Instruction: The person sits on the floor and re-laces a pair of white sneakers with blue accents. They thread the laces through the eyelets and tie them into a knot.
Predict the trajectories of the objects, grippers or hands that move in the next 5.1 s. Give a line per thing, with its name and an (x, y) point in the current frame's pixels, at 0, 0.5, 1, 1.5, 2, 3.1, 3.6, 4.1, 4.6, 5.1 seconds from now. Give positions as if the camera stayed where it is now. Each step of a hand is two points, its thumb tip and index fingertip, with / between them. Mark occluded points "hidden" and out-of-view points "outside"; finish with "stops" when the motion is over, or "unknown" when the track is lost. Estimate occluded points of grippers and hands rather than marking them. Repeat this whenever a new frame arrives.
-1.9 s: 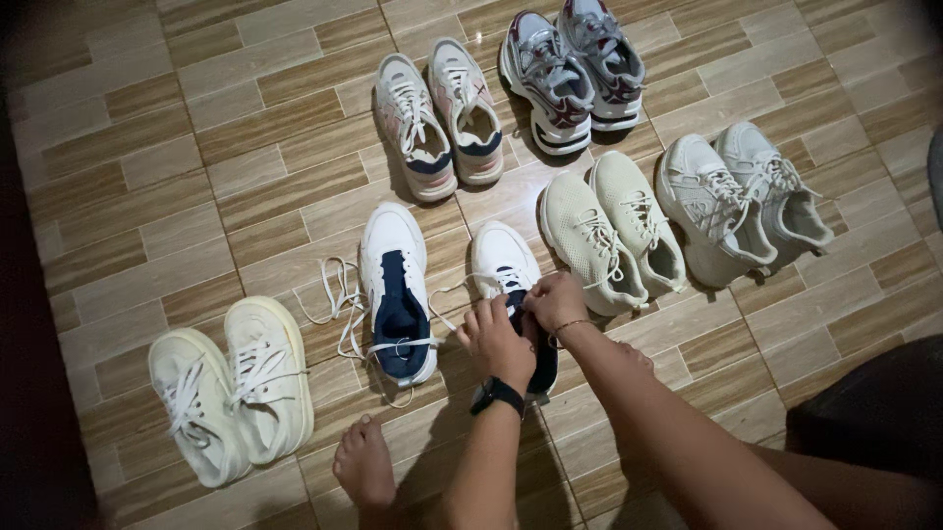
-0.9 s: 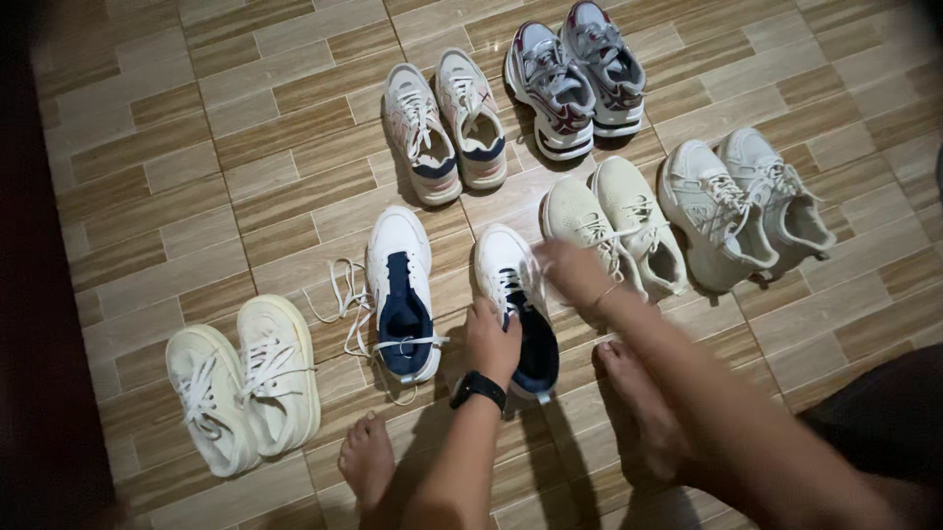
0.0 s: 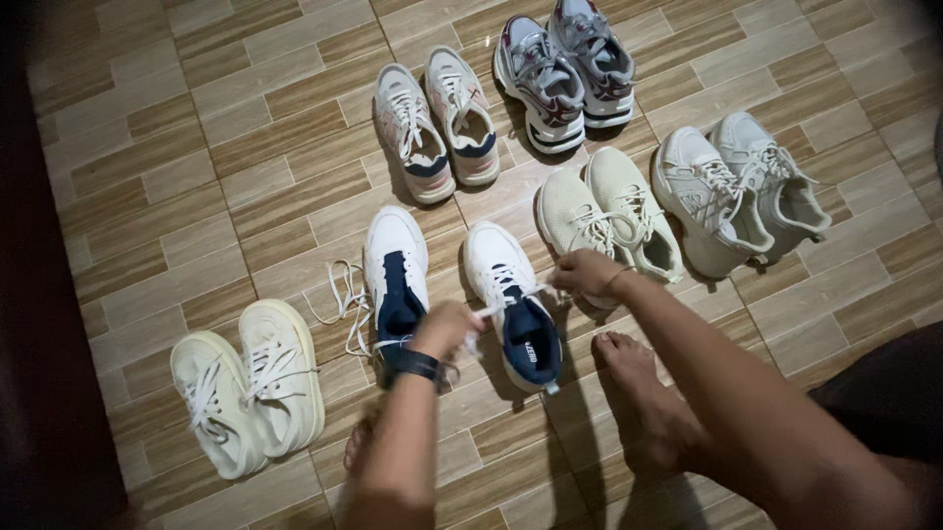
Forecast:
white shoelace: (510, 296) (506, 295) (496, 298) (513, 269) (516, 261) (501, 282) (502, 282) (497, 295) (502, 327) (514, 285)
left hand: (474, 330)/(478, 334) (441, 329)/(444, 337) (405, 324)/(410, 331) (508, 279)/(504, 259) (495, 287)/(490, 280) (513, 314)/(508, 307) (507, 305)/(505, 302) (420, 278)/(427, 274) (25, 254)/(48, 261) (503, 312)/(488, 303)
right hand: (549, 279)/(558, 283) (643, 223)/(642, 231) (736, 146)/(733, 165) (637, 115)/(628, 122) (664, 93)/(658, 103) (530, 293)/(527, 293) (517, 300)/(523, 273) (543, 320)/(561, 310) (546, 312)/(563, 301) (533, 288)/(543, 276)

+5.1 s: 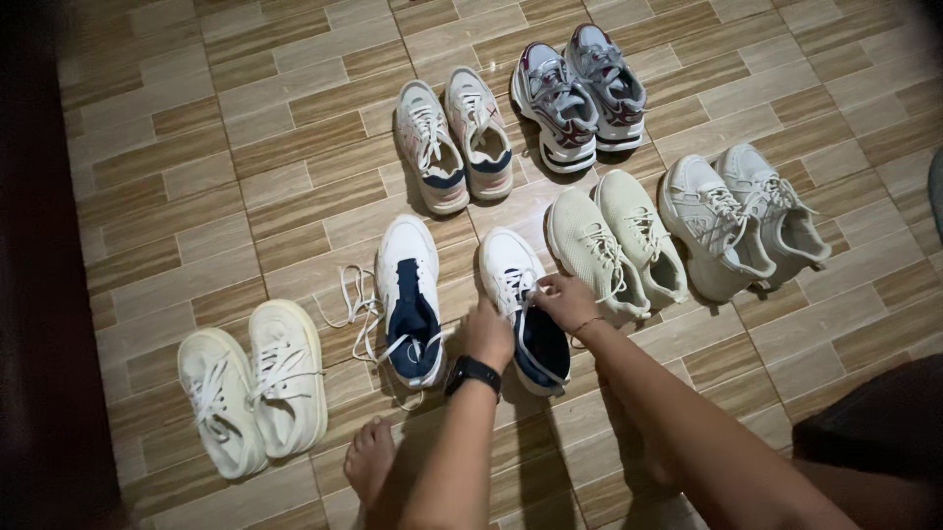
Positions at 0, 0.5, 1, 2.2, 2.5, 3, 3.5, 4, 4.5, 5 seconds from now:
white shoelace: (519, 289) (473, 274) (465, 246) (504, 299) (504, 299) (508, 296) (515, 285) (538, 297) (522, 289) (514, 294)
left hand: (508, 313)/(493, 305) (449, 253)/(458, 274) (277, 190)/(303, 217) (497, 313)/(493, 311) (491, 311)/(492, 306) (489, 311)/(496, 308) (515, 338)/(511, 292) (516, 340)/(500, 281) (534, 326)/(518, 310) (509, 301)/(508, 306)
right hand: (537, 292)/(547, 282) (475, 268)/(464, 285) (489, 241)/(487, 245) (518, 311)/(510, 310) (517, 312)/(509, 311) (514, 315)/(509, 314) (522, 311)/(524, 311) (626, 313)/(630, 311) (571, 287)/(567, 276) (530, 302)/(529, 284)

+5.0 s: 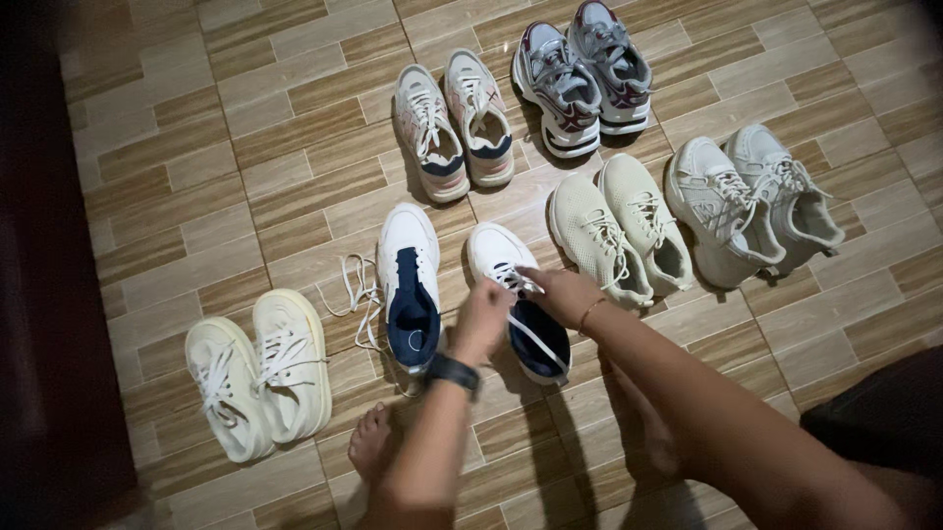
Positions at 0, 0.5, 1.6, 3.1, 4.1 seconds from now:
left hand: (507, 293)/(506, 298) (422, 240)/(419, 242) (506, 303)/(504, 301) (509, 314)/(507, 318) (496, 308)/(494, 317)
right hand: (529, 294)/(529, 275) (545, 277)/(556, 275) (525, 322)/(527, 310) (516, 321)/(517, 311) (515, 327)/(515, 313)

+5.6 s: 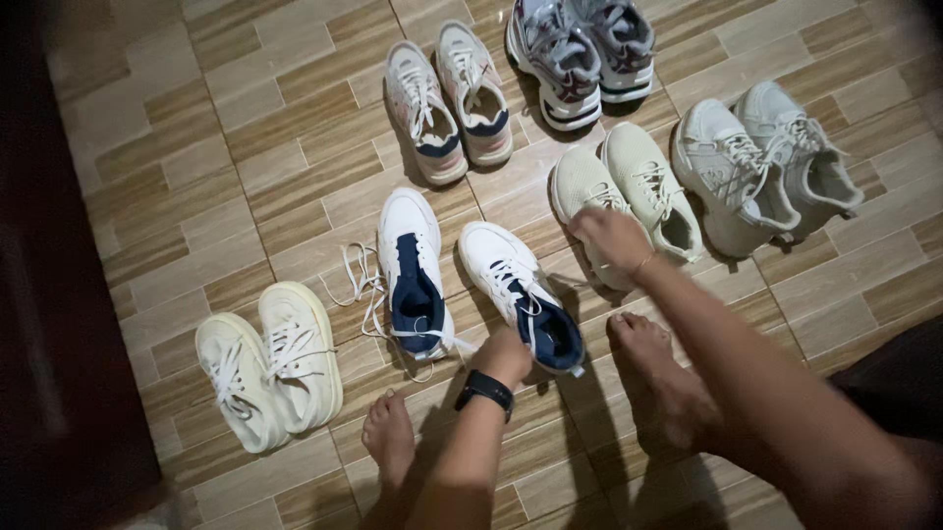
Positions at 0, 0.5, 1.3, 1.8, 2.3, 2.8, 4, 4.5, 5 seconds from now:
white sneaker with navy lining: (520, 294) (516, 286) (519, 305) (517, 295) (530, 266) (532, 260) (537, 261) (534, 259) (528, 261)
white shoelace: (517, 289) (527, 277) (521, 307) (510, 281) (525, 249) (527, 244) (502, 277) (529, 253) (523, 261)
left hand: (534, 340)/(515, 342) (519, 322)/(510, 322) (452, 344)/(449, 339) (537, 313)/(531, 311) (546, 282)/(540, 274) (550, 279)/(547, 277) (327, 256)/(327, 260) (536, 275)/(524, 262) (513, 282)/(507, 279)
right hand: (582, 222)/(574, 226) (612, 175)/(593, 168) (622, 170)/(613, 167) (551, 287)/(550, 278) (560, 272)/(558, 263) (565, 270)/(572, 260) (567, 283)/(583, 277) (557, 267)/(565, 260) (551, 282)/(563, 256)

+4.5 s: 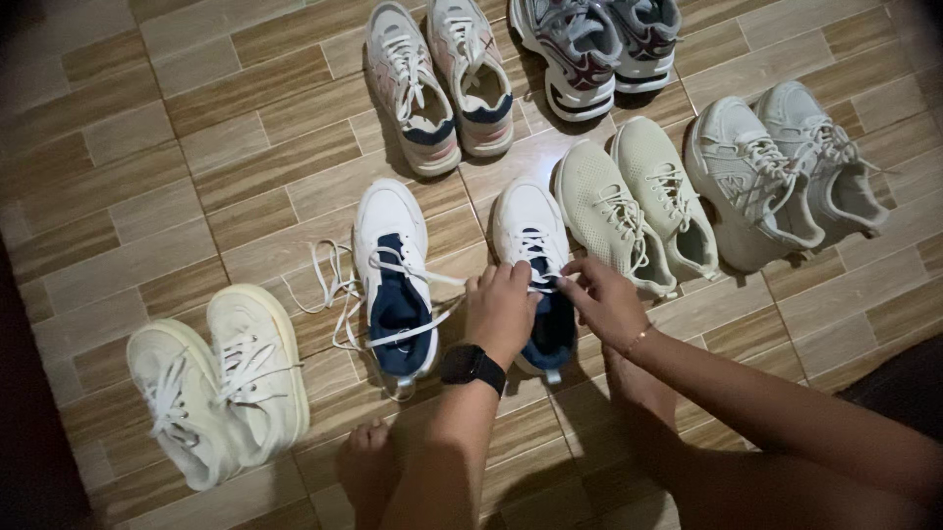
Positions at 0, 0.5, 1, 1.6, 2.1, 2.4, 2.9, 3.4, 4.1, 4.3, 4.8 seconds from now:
white shoelace: (530, 268) (523, 276) (525, 271) (484, 267) (506, 270) (513, 267) (513, 279) (514, 272) (514, 274) (513, 275) (520, 261)
left hand: (538, 293)/(526, 278) (513, 301)/(506, 296) (512, 288)/(509, 283) (479, 186)/(504, 207) (482, 226)/(471, 209) (510, 265)/(500, 268) (495, 291)/(495, 287) (499, 285)/(501, 286) (504, 286)/(503, 285) (506, 286)/(505, 284) (521, 314)/(517, 255)
right hand: (560, 283)/(567, 274) (552, 299)/(565, 271) (553, 285)/(571, 267) (494, 289)/(472, 295) (512, 283)/(516, 273) (519, 273)/(526, 268) (531, 297)/(528, 285) (523, 297)/(524, 283) (520, 298)/(525, 286) (520, 299)/(526, 286) (536, 300)/(535, 289)

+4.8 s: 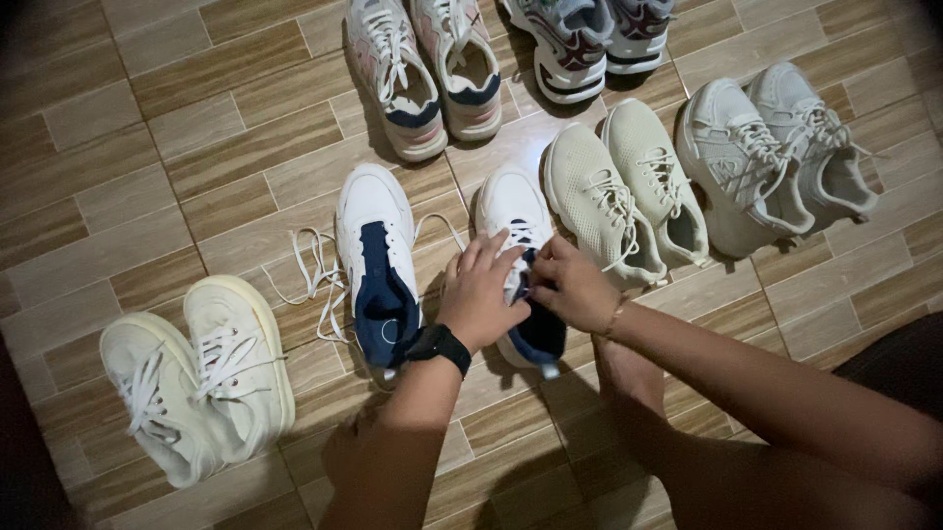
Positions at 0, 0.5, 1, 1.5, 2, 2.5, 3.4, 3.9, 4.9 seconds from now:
white shoelace: (520, 252) (548, 283) (536, 269) (530, 269) (532, 264) (528, 265) (520, 259) (524, 249) (526, 268)
left hand: (520, 306)/(517, 246) (522, 313)/(514, 253) (540, 298)/(510, 282) (523, 282)/(519, 280) (531, 286)/(525, 279) (525, 287)/(524, 281) (511, 272)/(511, 273) (514, 268)/(506, 266) (512, 306)/(496, 309)
right hand: (536, 292)/(535, 281) (738, 214)/(731, 220) (632, 220)/(638, 204) (554, 300)/(555, 286) (546, 299)/(546, 285) (538, 295)/(539, 286) (528, 294)/(531, 282) (529, 290)/(531, 281) (602, 225)/(607, 210)

